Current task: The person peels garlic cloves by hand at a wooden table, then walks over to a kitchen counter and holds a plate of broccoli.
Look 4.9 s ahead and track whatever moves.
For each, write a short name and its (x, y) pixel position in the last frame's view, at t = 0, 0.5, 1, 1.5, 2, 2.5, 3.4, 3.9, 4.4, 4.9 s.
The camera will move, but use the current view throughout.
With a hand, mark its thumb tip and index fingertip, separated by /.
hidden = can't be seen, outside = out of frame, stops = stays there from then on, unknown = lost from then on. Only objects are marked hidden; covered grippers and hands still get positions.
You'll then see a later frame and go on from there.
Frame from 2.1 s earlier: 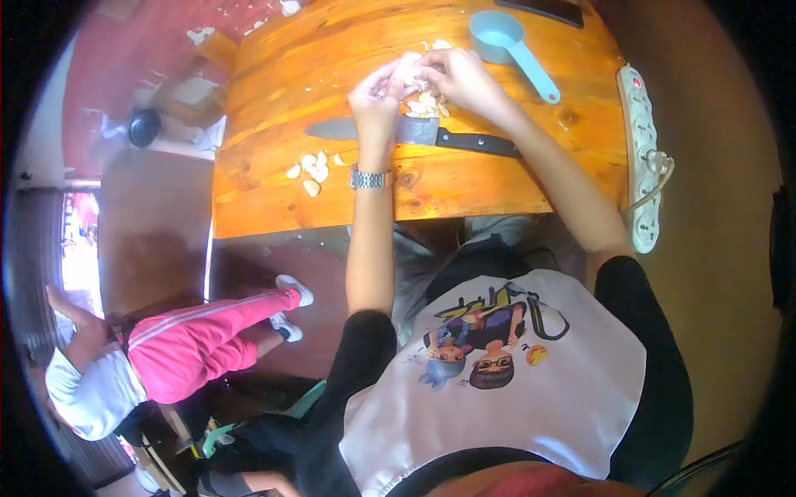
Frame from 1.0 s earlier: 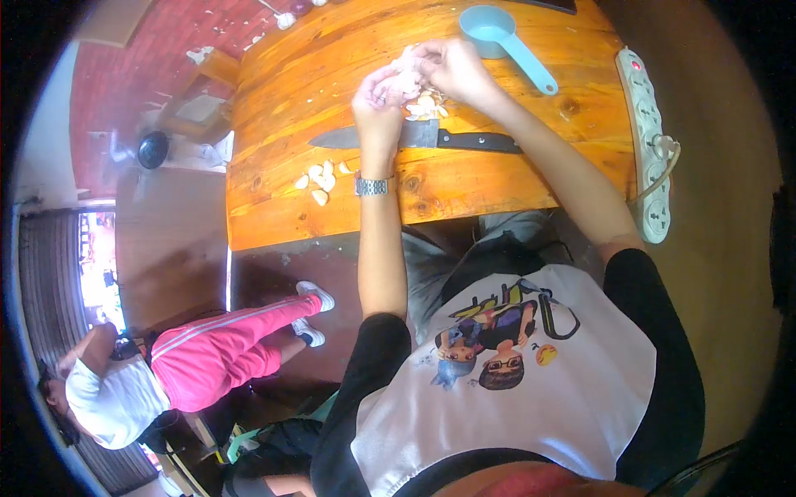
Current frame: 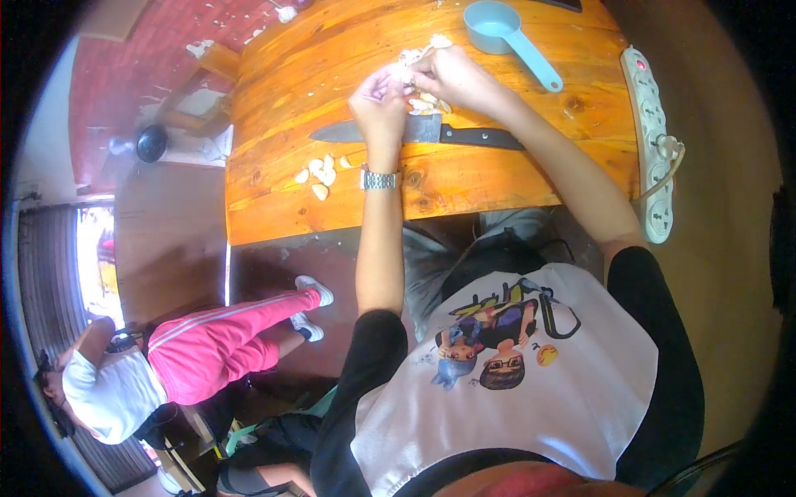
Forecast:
right hand: (414, 79)/(413, 75) (426, 54)/(431, 51) (428, 66)/(427, 58) (410, 80)/(404, 71) (414, 79)/(415, 72) (415, 87)/(414, 80) (416, 72)/(426, 68) (409, 78)/(409, 75) (407, 82)/(412, 75) (423, 53)/(430, 47)

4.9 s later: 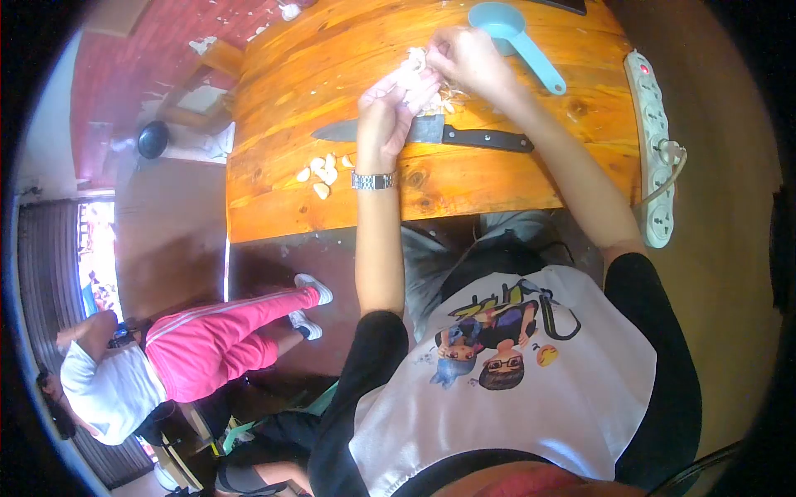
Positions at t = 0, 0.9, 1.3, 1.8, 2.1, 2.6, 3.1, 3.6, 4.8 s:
garlic clove: (408, 80) (402, 74) (396, 71) (400, 74) (398, 80) (393, 71) (397, 70) (404, 65) hidden
left hand: (403, 84)/(416, 65) (393, 76)/(405, 68) (393, 73)/(391, 63) (402, 74)/(399, 59) (400, 82)/(397, 63) (383, 72)/(399, 68) (388, 67)/(408, 69) (397, 69)/(410, 65) (297, 164)/(290, 167)
right hand: (427, 53)/(434, 47) (428, 55)/(425, 47) (412, 70)/(417, 71) (415, 74)/(418, 71) (426, 56)/(440, 59) (412, 69)/(406, 55) (414, 65)/(410, 57) (416, 64)/(412, 59) (433, 96)/(422, 86)

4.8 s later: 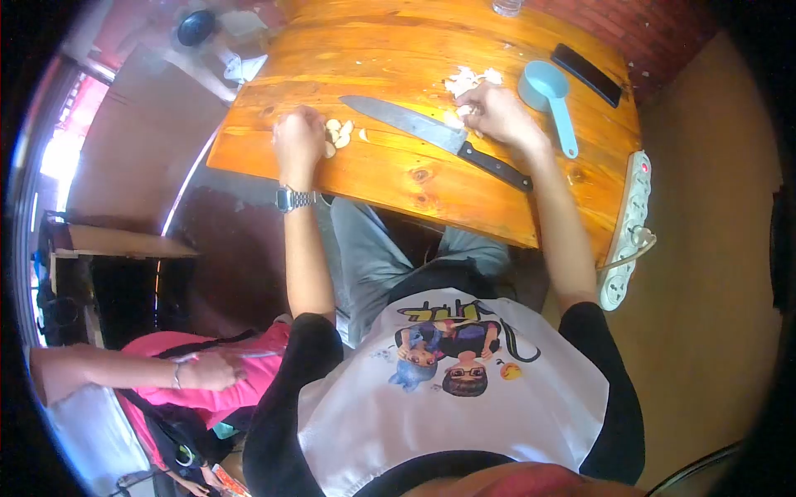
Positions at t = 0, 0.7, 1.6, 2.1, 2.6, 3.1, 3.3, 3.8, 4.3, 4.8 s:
garlic clove: (464, 111) (480, 72) (469, 77) (474, 82) (475, 78) (467, 79) (467, 73) (473, 80) (478, 79) (479, 77)
left hand: (321, 115)/(312, 115) (476, 75)/(482, 68) (461, 83)/(468, 76) (468, 91)/(472, 83) (469, 87)/(475, 78) (457, 75)/(463, 68) (463, 82)/(467, 69) (467, 84)/(467, 80) (470, 82)/(474, 74) (468, 81)/(470, 73)
right hand: (471, 114)/(464, 102) (487, 77)/(488, 64) (482, 76)/(481, 68) (483, 83)/(484, 74) (485, 80)/(483, 71) (476, 88)/(479, 78) (474, 83)/(475, 75) (483, 84)/(482, 76) (490, 83)/(487, 75) (490, 81)/(492, 73)

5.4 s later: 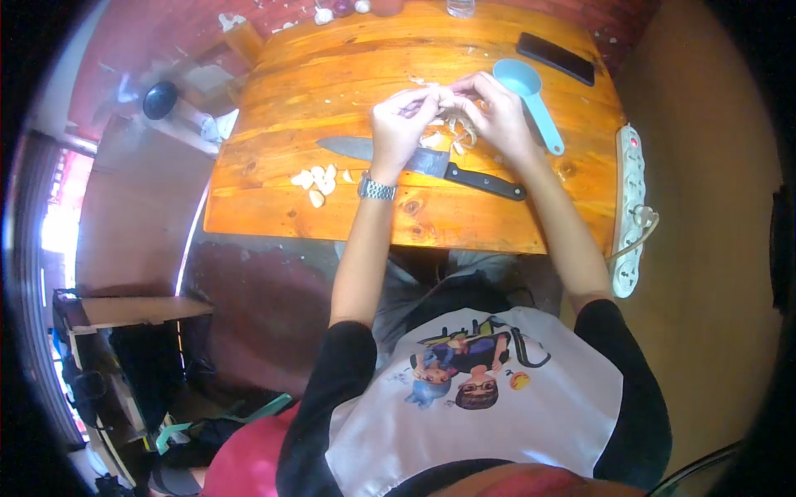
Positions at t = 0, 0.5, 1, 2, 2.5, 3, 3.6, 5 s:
garlic clove: (445, 96) (445, 94) (437, 93) (436, 94) (426, 94) (433, 94) (441, 101) (464, 86)
left hand: (435, 99)/(438, 91) (438, 98)/(440, 89) (434, 99)/(435, 91) (431, 94)/(427, 90) (418, 100)/(419, 99) (433, 100)/(439, 102) (432, 106)/(439, 103) (417, 109)/(414, 102)
right hand: (458, 99)/(458, 90) (459, 96)/(457, 87) (450, 93)/(443, 88) (449, 92)/(441, 85) (439, 99)/(431, 88) (444, 95)/(444, 84) (452, 107)/(442, 89) (468, 82)/(463, 77)

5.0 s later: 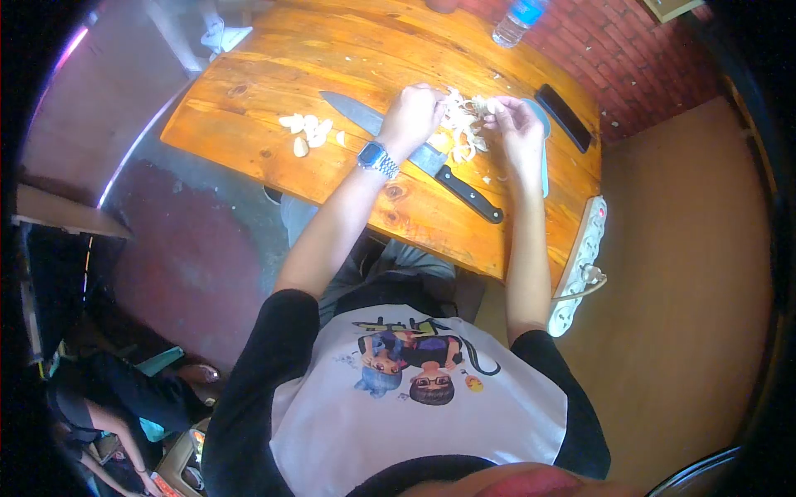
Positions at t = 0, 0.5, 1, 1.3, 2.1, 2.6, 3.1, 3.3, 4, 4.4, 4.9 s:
garlic clove: (493, 107) (414, 92) (273, 144) (273, 144) (273, 144) (273, 144) (273, 144) (273, 144) (273, 144) (273, 144) hidden
garlic clove: (439, 140) (441, 142) (442, 144) (443, 145) (464, 101) (462, 106) (463, 112) (460, 107) (446, 94) (459, 109) hidden
left hand: (440, 105)/(439, 98) (456, 108)/(458, 100) (434, 99)/(432, 87) (435, 136)/(434, 127) (462, 103)/(467, 96) (457, 108)/(465, 101) (460, 113)/(468, 111) (458, 107)/(468, 104) (449, 93)/(452, 90) (458, 107)/(459, 100) (438, 123)/(441, 101)
right hand: (499, 105)/(495, 98) (429, 94)/(425, 86) (397, 93)/(390, 81) (457, 157)/(455, 141) (480, 108)/(482, 98) (480, 110)/(483, 103) (486, 113)/(485, 102) (481, 113)/(483, 100) (478, 119)/(478, 113) (468, 113)/(468, 104) (483, 119)/(481, 104)

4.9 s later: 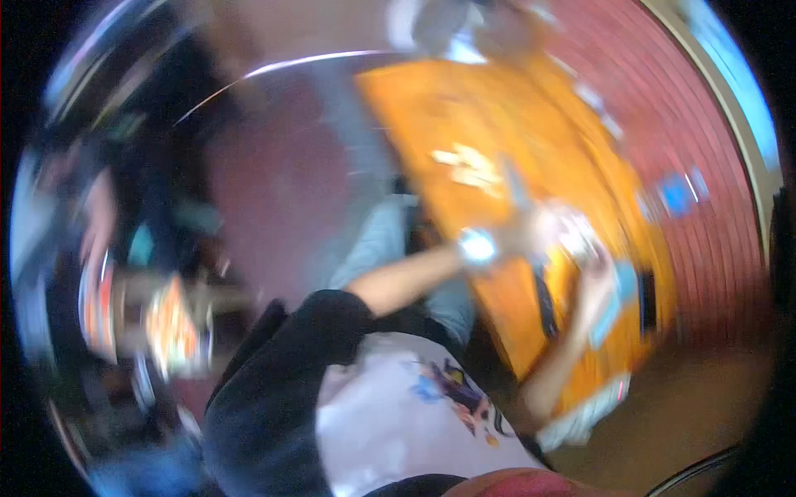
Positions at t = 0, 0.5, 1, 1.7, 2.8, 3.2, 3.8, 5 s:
left hand: (565, 238)/(577, 224) (339, 293)/(338, 286) (236, 306)/(241, 309) unknown
right hand: (592, 258)/(598, 246) (257, 237)/(249, 230) (185, 224)/(186, 225) (83, 338)/(81, 337) unknown

